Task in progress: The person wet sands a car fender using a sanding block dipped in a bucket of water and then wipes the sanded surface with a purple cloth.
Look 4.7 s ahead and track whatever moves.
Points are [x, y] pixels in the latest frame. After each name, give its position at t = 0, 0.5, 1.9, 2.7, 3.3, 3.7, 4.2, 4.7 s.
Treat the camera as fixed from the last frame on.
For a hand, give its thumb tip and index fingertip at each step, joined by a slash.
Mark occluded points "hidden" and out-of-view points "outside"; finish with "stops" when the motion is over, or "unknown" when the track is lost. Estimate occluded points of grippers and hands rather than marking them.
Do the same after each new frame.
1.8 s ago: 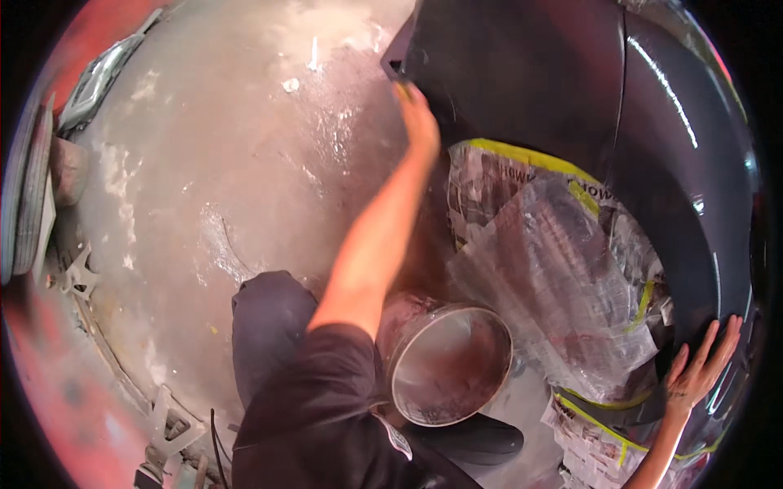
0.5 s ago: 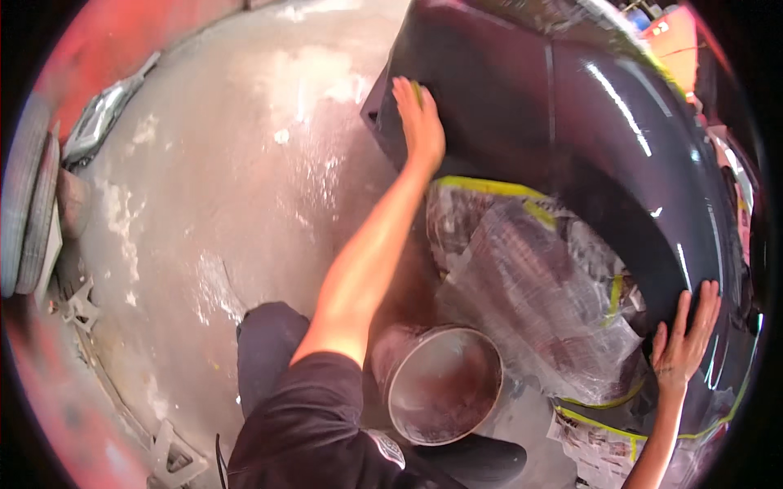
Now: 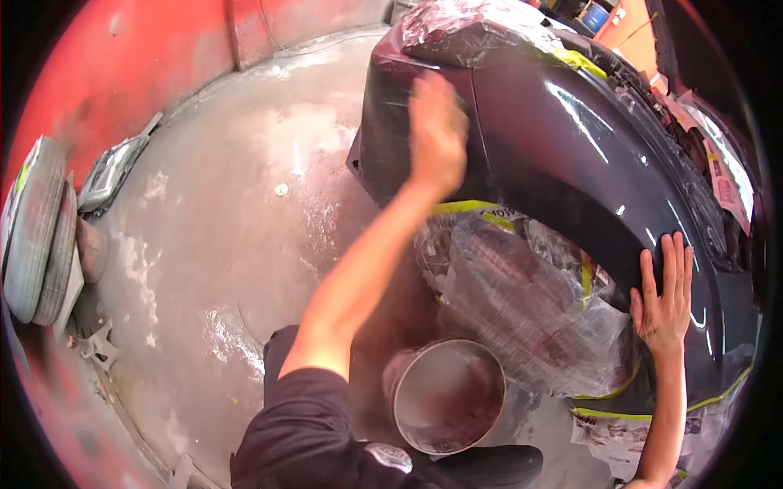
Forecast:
sanding block with sandpaper: [428, 90] [417, 75] [637, 187] [664, 227] [519, 94] [539, 116] [509, 101] [499, 308]
left hand: [442, 103]/[423, 73] [446, 95]/[434, 65] [631, 227]/[652, 196] [650, 262]/[669, 229] [562, 142]/[553, 99] [569, 155]/[566, 112] [525, 109]/[512, 85] [474, 283]/[497, 276]
right hand: [640, 285]/[644, 248] [641, 286]/[646, 246] [633, 286]/[640, 248] [654, 288]/[668, 259] [666, 306]/[683, 277] [667, 304]/[685, 275] [665, 304]/[684, 276] [520, 312]/[515, 267]

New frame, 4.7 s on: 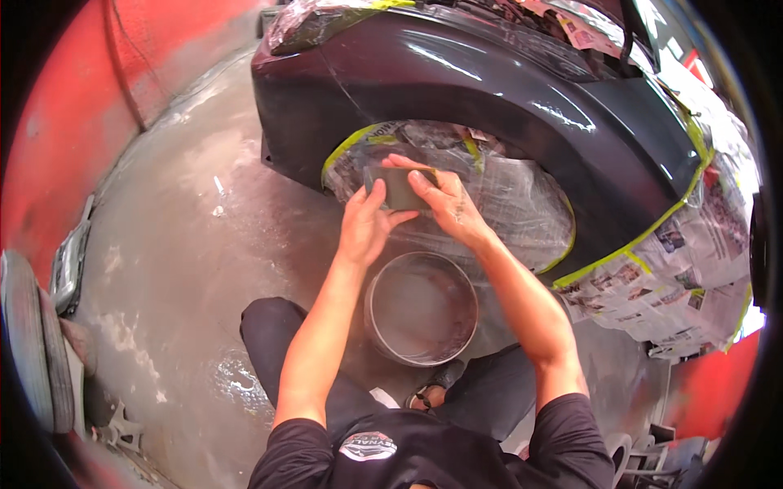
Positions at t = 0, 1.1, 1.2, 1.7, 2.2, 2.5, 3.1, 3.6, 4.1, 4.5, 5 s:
sanding block with sandpaper: [403, 188] [411, 102] [412, 99] [414, 93] [414, 101] [395, 100] [394, 105] [402, 95] [440, 106] [511, 126] [566, 160]
left hand: [376, 180]/[396, 172] [414, 267]/[412, 261] [412, 265]/[410, 258] [412, 264]/[413, 257] [412, 264]/[408, 255] [414, 265]/[411, 257] [415, 265]/[412, 257] [414, 264]/[412, 256] stops
right hand: [410, 175]/[397, 152] [425, 129]/[402, 102] [412, 126]/[387, 100] [426, 132]/[401, 104] [417, 135]/[395, 110] [404, 135]/[384, 109] [399, 140]/[382, 113] [412, 132]/[391, 106] [437, 144]/[417, 116] [497, 157]/[480, 124] [545, 183]/[538, 150]

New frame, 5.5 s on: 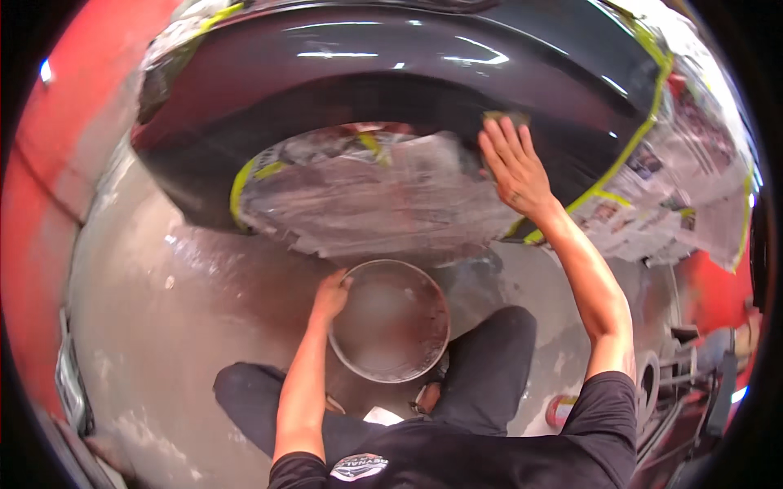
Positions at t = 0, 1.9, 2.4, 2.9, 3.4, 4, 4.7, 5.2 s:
sanding block with sandpaper: [505, 126] [271, 37] [214, 73] [258, 71] [531, 65] [594, 114] [635, 98] [596, 18]
left hand: [350, 278]/[348, 268] [369, 273]/[367, 263] [363, 273]/[363, 261] [362, 271]/[363, 260] [348, 276]/[348, 263] [336, 278]/[336, 266] [331, 277]/[331, 264] [339, 279]/[335, 269]
right hand: [494, 162]/[481, 131] [272, 71]/[255, 41] [225, 101]/[209, 72] [251, 106]/[227, 81] [490, 87]/[496, 48] [556, 104]/[586, 95] [594, 79]/[612, 67] [580, 15]/[586, 5]

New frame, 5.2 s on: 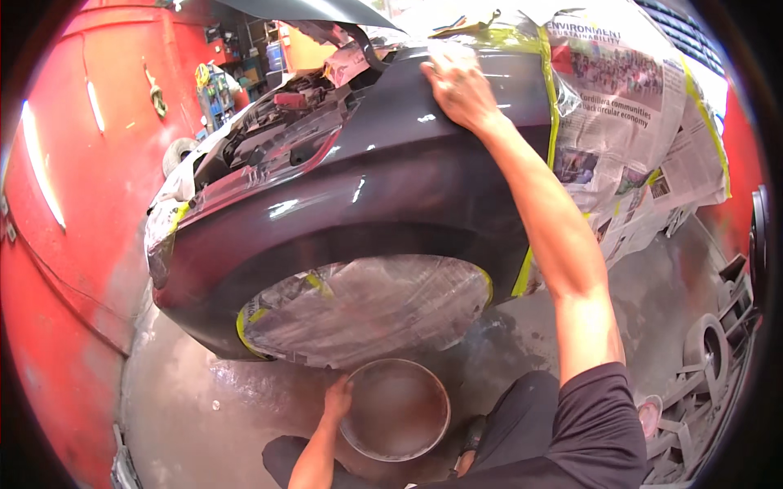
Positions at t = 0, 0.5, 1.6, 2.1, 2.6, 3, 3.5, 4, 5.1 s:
sanding block with sandpaper: [449, 59] [436, 55] [501, 73] [523, 82] [449, 101] [429, 104] [482, 80] [481, 80] [459, 68]
right hand: [432, 69]/[436, 52] [421, 64]/[421, 54] [464, 87]/[478, 64] [484, 88]/[497, 66] [440, 110]/[445, 82] [428, 112]/[436, 84] [453, 95]/[457, 70] [450, 88]/[459, 66] [429, 88]/[434, 63]

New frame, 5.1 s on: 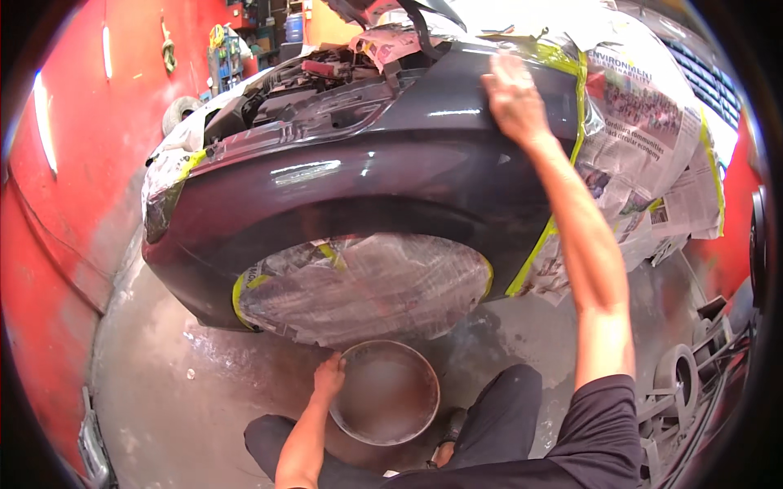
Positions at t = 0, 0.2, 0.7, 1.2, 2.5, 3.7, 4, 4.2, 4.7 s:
sanding block with sandpaper: [507, 71] [450, 79] [509, 260] [524, 301] [407, 355] [409, 360] [405, 358] [410, 360] [412, 359]
purple cloth: hidden hidden hidden hidden hidden [385, 416] [380, 417] [377, 414] [362, 397]
left hand: [343, 361]/[341, 353] [343, 340]/[342, 324] [487, 81]/[461, 45] [457, 207]/[463, 165] [385, 431]/[385, 424] [377, 423]/[378, 412] [375, 420]/[375, 409] [372, 418]/[372, 407] [356, 386]/[355, 376]
right hand: [475, 82]/[483, 61] [439, 93]/[444, 68] [525, 276]/[512, 253] [540, 297]/[525, 287] [400, 370]/[403, 347] [408, 356]/[407, 340] [407, 353]/[410, 339] [406, 352]/[412, 337] [366, 402]/[354, 375]

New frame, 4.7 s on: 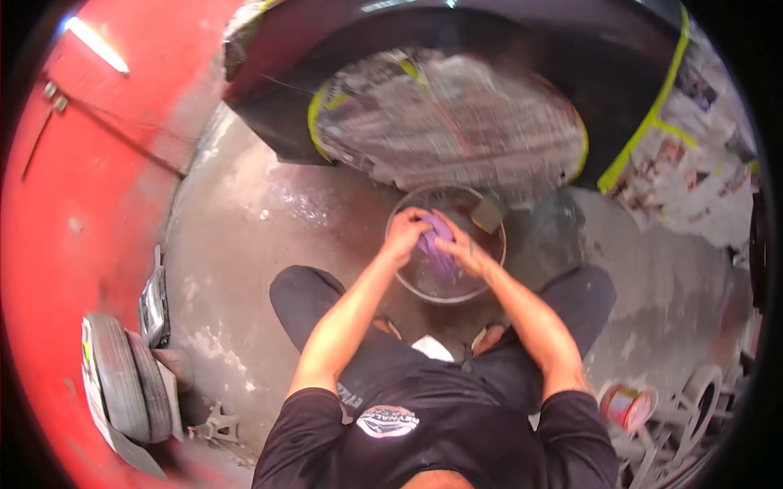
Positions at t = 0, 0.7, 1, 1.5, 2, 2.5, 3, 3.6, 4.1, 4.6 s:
purple cloth: [436, 240] [448, 238] [454, 243] [437, 249] [439, 268] [442, 259] [442, 247] [451, 288] [442, 251] [449, 232]
left hand: [432, 226]/[434, 216] [442, 233]/[439, 223] [446, 235]/[445, 225] [436, 238]/[435, 230] [425, 260]/[438, 237] [441, 261]/[434, 248] [424, 238]/[439, 213] [444, 208]/[459, 231] [455, 204]/[456, 214] [434, 203]/[437, 202]
right hand: [437, 243]/[434, 215] [452, 250]/[450, 234] [465, 226]/[448, 239] [434, 264]/[439, 224] [427, 266]/[426, 264] [443, 262]/[445, 256] [437, 265]/[441, 257] [418, 282]/[420, 286] [427, 258]/[428, 256] [443, 249]/[459, 236]

